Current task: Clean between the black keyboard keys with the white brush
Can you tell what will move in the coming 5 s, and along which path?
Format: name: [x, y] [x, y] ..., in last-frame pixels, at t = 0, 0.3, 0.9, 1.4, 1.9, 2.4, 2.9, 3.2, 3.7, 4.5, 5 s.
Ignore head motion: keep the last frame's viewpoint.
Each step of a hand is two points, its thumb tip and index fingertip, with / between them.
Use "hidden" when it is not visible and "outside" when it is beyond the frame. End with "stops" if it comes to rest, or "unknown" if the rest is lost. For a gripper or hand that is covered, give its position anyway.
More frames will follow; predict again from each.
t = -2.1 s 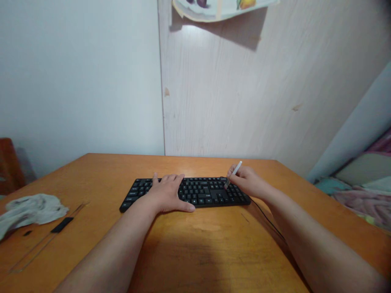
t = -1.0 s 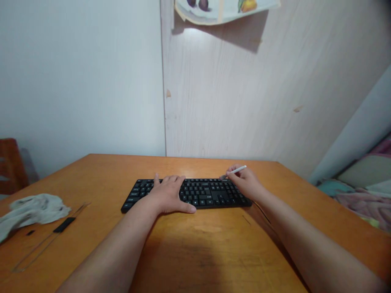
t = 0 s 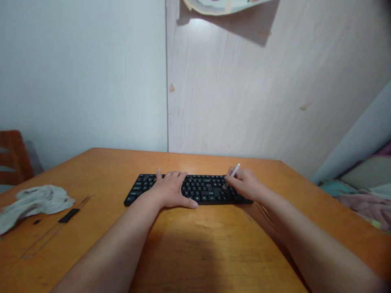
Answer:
small white cleaning brush: [232, 175] [234, 171] [232, 176] [232, 178] [233, 178] [232, 180] [229, 179] [229, 180] [227, 182] [228, 181] [228, 179]
right hand: [228, 177]/[229, 182] [228, 172]/[229, 178] [228, 177]/[229, 183] [227, 180]/[230, 185] [227, 181]/[228, 185] [225, 184]/[226, 188] [224, 184]/[225, 188] [222, 183]/[223, 188] [219, 187]/[222, 189] [223, 184]/[224, 186] [223, 181]/[225, 184]

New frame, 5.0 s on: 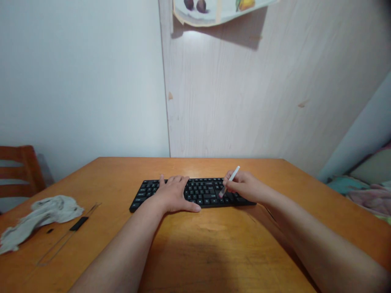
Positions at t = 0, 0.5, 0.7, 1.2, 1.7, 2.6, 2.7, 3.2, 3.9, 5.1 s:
small white cleaning brush: [230, 181] [232, 179] [240, 173] [232, 174] [235, 176] [229, 177] [229, 178] [226, 176] [226, 180] [227, 182]
right hand: [225, 183]/[227, 186] [228, 180]/[230, 184] [233, 174]/[235, 178] [227, 175]/[226, 179] [231, 175]/[232, 181] [223, 178]/[224, 183] [224, 177]/[226, 184] [221, 177]/[220, 178] [220, 180]/[223, 189] [222, 182]/[224, 191]

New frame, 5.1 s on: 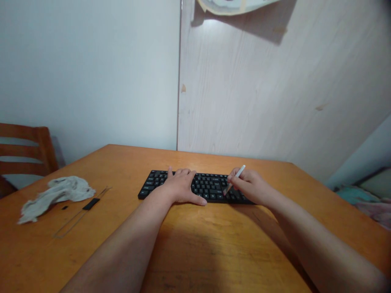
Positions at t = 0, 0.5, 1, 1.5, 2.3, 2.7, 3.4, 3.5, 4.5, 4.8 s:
small white cleaning brush: [235, 179] [235, 182] [239, 178] [242, 173] [238, 166] [239, 165] [242, 162] [240, 163] [247, 164] [248, 164]
left hand: [206, 204]/[197, 174] [205, 203]/[197, 174] [206, 204]/[198, 174] [204, 204]/[197, 173] [223, 179]/[219, 187] [226, 172]/[223, 186] [233, 177]/[227, 170] [231, 178]/[226, 178] [208, 158]/[201, 172] [190, 155]/[184, 165]
right hand: [230, 179]/[231, 187] [230, 180]/[232, 188] [235, 177]/[237, 184] [236, 172]/[237, 178] [230, 166]/[229, 171] [233, 163]/[230, 169] stops

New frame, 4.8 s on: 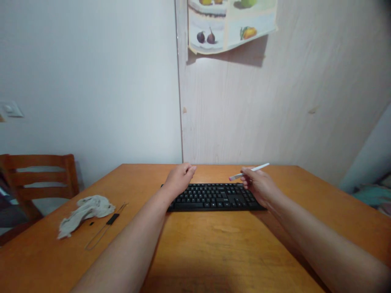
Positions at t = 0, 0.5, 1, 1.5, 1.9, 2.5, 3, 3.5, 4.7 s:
small white cleaning brush: [249, 171] [255, 169] [234, 170] [234, 178] [234, 179] [236, 179] [236, 179] [236, 179] [234, 183]
left hand: [195, 168]/[191, 177] [172, 169]/[173, 176] stops
right hand: [241, 168]/[243, 174] [246, 170]/[248, 173] [228, 172]/[229, 174] [228, 178]/[227, 182] [228, 180]/[228, 184] [230, 181]/[230, 185] [231, 181]/[230, 184] [230, 181]/[230, 185] [230, 189]/[230, 191]

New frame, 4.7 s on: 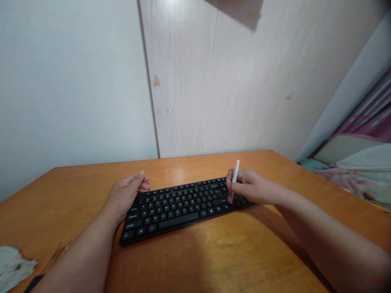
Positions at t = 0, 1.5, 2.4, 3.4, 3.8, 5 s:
small white cleaning brush: [234, 181] [226, 178] [229, 171] [219, 177] [222, 175] [225, 175]
left hand: [146, 173]/[148, 182] [206, 191]/[207, 185] [201, 183]/[197, 201] [147, 172]/[148, 182] stops
right hand: [230, 189]/[230, 192] [220, 179]/[219, 183] [230, 166]/[228, 172] [213, 180]/[212, 179] [217, 177]/[217, 180] [220, 175]/[220, 181]

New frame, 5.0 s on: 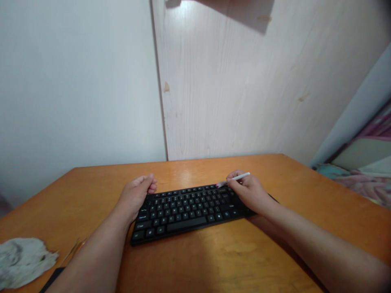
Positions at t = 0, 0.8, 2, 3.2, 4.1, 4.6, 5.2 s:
small white cleaning brush: [233, 179] [227, 182] [233, 179] [233, 182] [223, 190] [238, 182] [232, 181]
right hand: [229, 179]/[228, 185] [223, 182]/[223, 187] [229, 179]/[228, 185] [228, 182]/[228, 188] [219, 190]/[220, 195] [234, 181]/[235, 185] [225, 182]/[223, 186]

